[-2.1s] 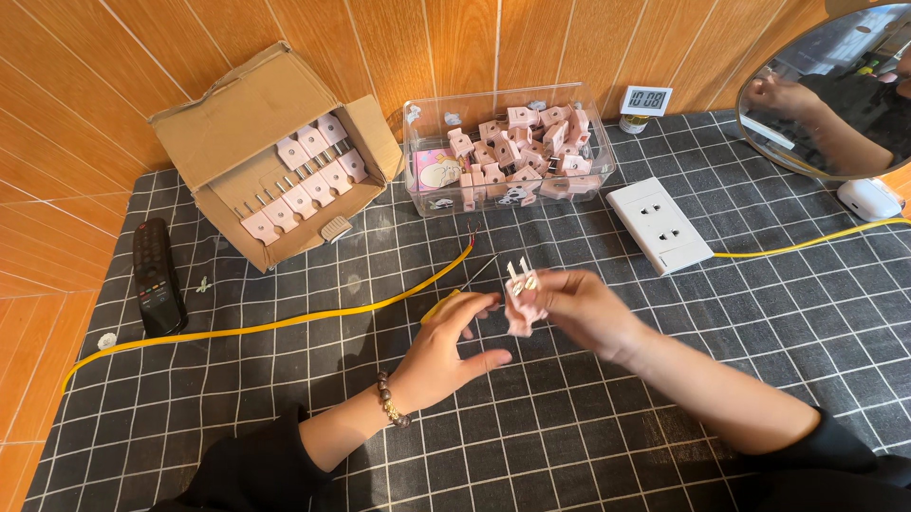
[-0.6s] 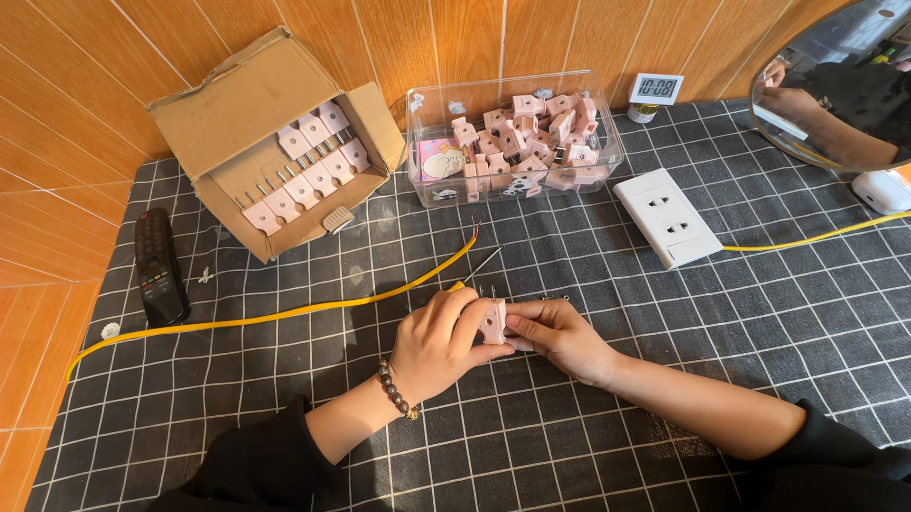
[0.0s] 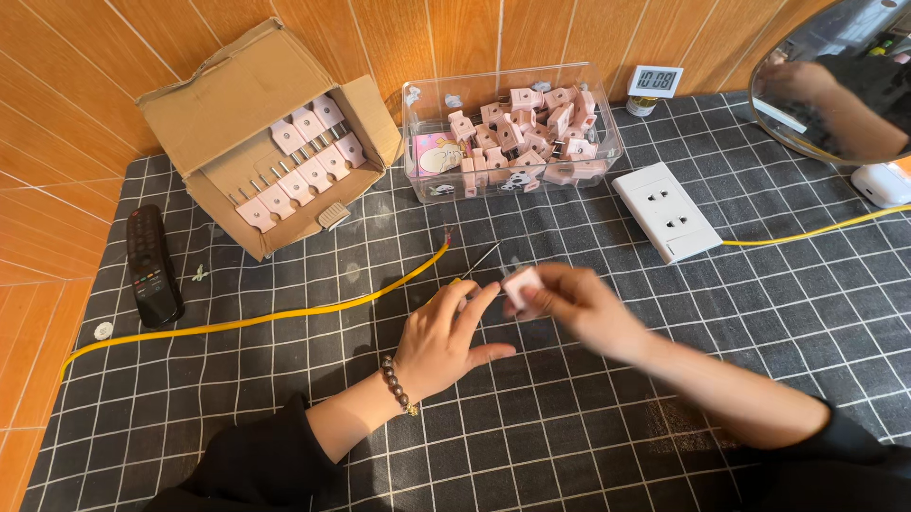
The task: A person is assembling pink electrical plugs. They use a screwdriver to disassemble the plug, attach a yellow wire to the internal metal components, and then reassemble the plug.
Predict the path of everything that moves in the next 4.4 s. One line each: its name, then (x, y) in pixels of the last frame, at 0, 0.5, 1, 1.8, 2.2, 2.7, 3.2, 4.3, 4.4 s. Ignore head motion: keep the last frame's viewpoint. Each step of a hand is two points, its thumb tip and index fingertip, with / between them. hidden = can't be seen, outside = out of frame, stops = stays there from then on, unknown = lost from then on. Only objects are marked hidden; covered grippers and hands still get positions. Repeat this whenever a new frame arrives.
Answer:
pink electrical plug: (522, 289) (534, 320) (526, 331) (520, 285) (515, 283) (501, 316) (498, 309) (489, 304) (491, 305)
left hand: (513, 348)/(496, 287) (492, 322)/(492, 308) (495, 330)/(510, 308) (478, 319)/(478, 314) (477, 317)/(473, 307) (500, 323)/(499, 325) (497, 320)/(476, 261) (489, 308)/(467, 256) (490, 310)/(470, 259)
right hand: (517, 289)/(502, 292) (547, 332)/(554, 326) (536, 348)/(528, 309) (516, 284)/(510, 284) (511, 299)/(509, 284) (497, 344)/(494, 322) (496, 339)/(492, 311) (521, 298)/(520, 297) (524, 293)/(525, 292)

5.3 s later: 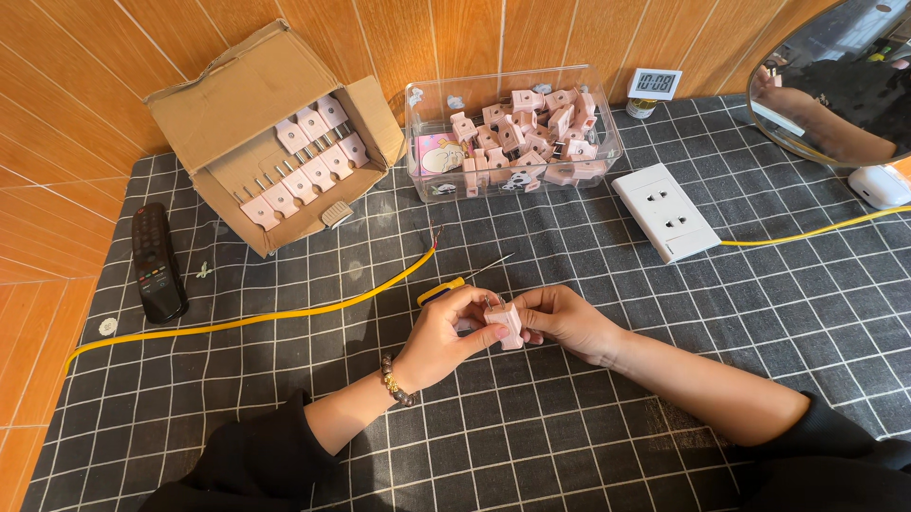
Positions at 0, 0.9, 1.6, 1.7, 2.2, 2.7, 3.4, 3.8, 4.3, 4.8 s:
pink electrical plug: (504, 324) (498, 310) (528, 260) (532, 257) (539, 250) (535, 254) (533, 263) stops
yellow-handled screwdriver: (458, 283) (458, 283) (455, 271) (454, 262) (473, 288) stops
left hand: (505, 329)/(498, 305) (501, 318)/(494, 302) (442, 284)/(452, 265) (434, 275)/(447, 255) (474, 305)/(472, 288) (475, 308)/(481, 295) (481, 316)/(482, 300) (486, 315)/(494, 306) (487, 311)/(493, 300) (477, 309)/(476, 294)
right hand: (504, 313)/(502, 325) (498, 334)/(491, 311) (525, 277)/(524, 262) (526, 273)/(527, 259) (531, 267)/(535, 253) (527, 270)/(533, 255) (525, 283)/(540, 271) stops

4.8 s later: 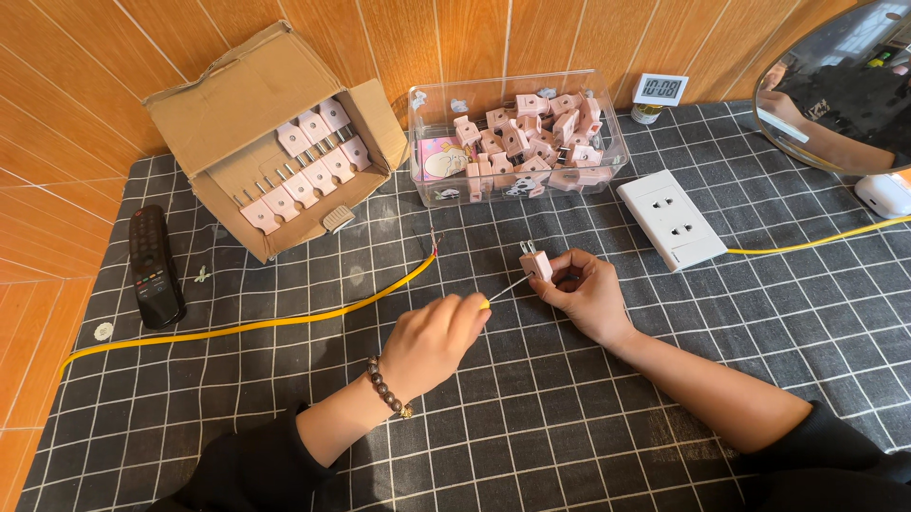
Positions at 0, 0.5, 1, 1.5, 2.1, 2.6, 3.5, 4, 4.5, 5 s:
pink electrical plug: (537, 266) (538, 266) (539, 265) (544, 262) (549, 264) (547, 268) (541, 274) (541, 283) (553, 248) (517, 320)
yellow-handled screwdriver: (484, 303) (483, 303) (487, 298) (484, 297) (481, 301) (485, 302) (489, 300) (493, 303) (476, 284) (450, 301)
left hand: (483, 315)/(482, 300) (489, 318)/(484, 293) (485, 311)/(495, 298) (483, 310)/(499, 303) (484, 309)/(497, 303) (487, 312)/(490, 297) (481, 309)/(496, 293) (475, 317)/(499, 295) (469, 299)/(483, 283) (514, 350)/(512, 318)
right hand: (530, 284)/(545, 270) (530, 283)/(544, 269) (530, 284)/(546, 269) (539, 280)/(554, 267) (541, 280)/(559, 267) (541, 286)/(558, 274) (538, 291)/(552, 277) (535, 296)/(550, 287) (547, 266)/(559, 250) (509, 342)/(518, 319)

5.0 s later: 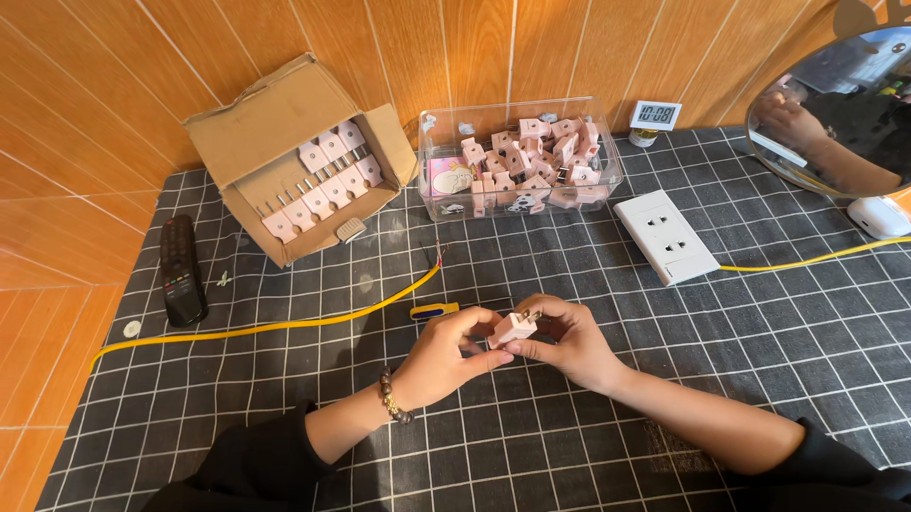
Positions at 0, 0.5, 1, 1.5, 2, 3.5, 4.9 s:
pink electrical plug: (511, 329) (380, 231) (286, 162) (287, 165) (288, 166) (305, 164) (305, 164)
left hand: (508, 357)/(507, 327) (307, 170)/(302, 180) (297, 179)/(296, 176) (299, 176)/(292, 175) (314, 221)/(308, 185) (322, 225)/(327, 214) (493, 196)/(479, 190)
right hand: (504, 350)/(514, 329) (505, 345)/(501, 327) (504, 349)/(501, 345) (505, 349)/(501, 346) (506, 350)/(502, 347) (503, 350)/(499, 347) outside

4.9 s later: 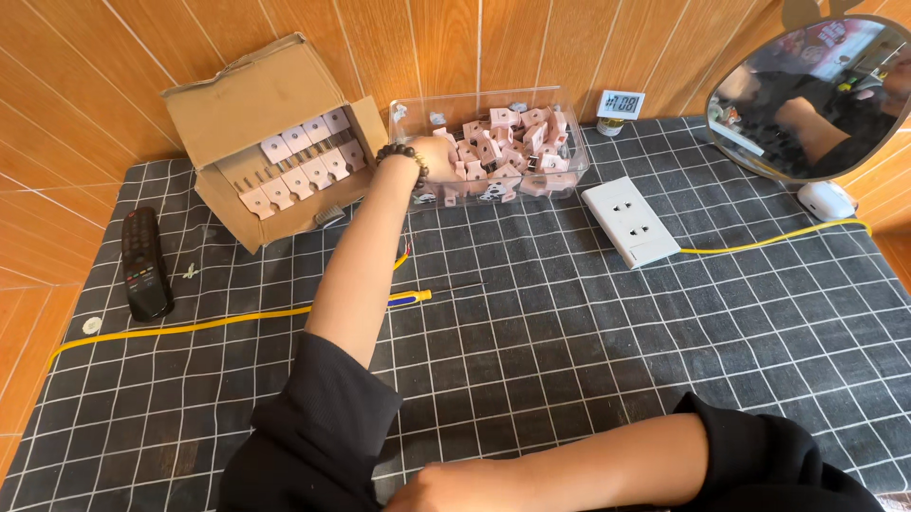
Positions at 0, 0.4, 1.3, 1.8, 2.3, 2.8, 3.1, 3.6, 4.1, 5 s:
pink electrical plug: hidden hidden (488, 280) (508, 258) (501, 263) (499, 264) (501, 265) (500, 266) (498, 262) (505, 255)
yellow-handled screwdriver: (424, 294) (424, 294) (424, 294) (424, 294) (424, 294) (424, 294) (424, 294) (424, 294) (424, 294) (409, 266)
left hand: (462, 184)/(449, 178) (446, 166)/(438, 160) (473, 305)/(486, 299) (424, 297)/(436, 284) (157, 288)/(124, 277) (166, 293)/(131, 270) (167, 292)/(131, 272) (172, 283)/(121, 259) (368, 335)/(370, 300) (422, 285)/(423, 267)
right hand: outside (418, 486)/(408, 475) (500, 293)/(474, 285) (520, 261)/(493, 255) (514, 268)/(491, 268) (510, 274)/(490, 265) (510, 274)/(491, 265) (510, 275)/(490, 262) (513, 267)/(503, 270) (521, 255)/(501, 257)

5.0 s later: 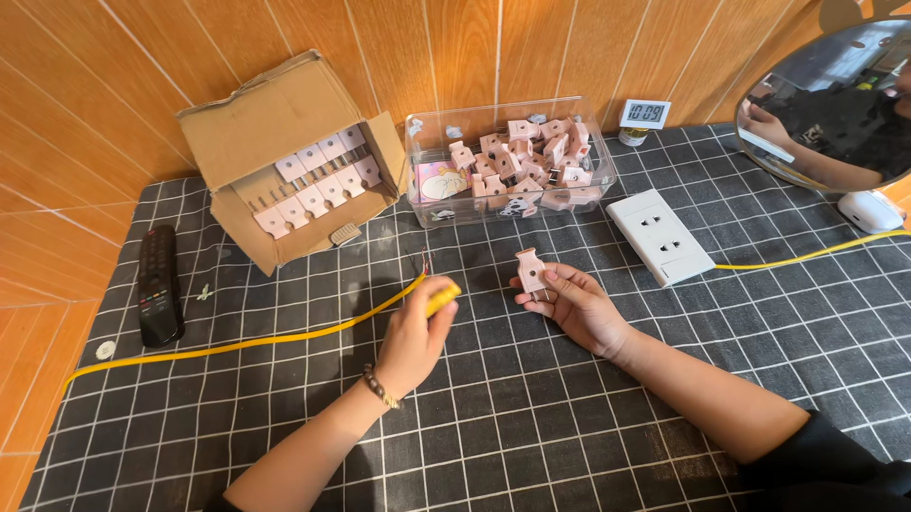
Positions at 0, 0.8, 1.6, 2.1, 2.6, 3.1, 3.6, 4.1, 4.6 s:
left hand: (446, 302)/(447, 283) (453, 318)/(465, 304) (454, 318)/(466, 301) (452, 309)/(466, 298) (450, 306)/(464, 301) (450, 304)/(464, 301) (457, 307)/(462, 297) stops
right hand: (548, 271)/(526, 272) (547, 273)/(529, 269) (542, 293)/(546, 272) (540, 296)/(549, 272) (536, 293)/(543, 273) stops

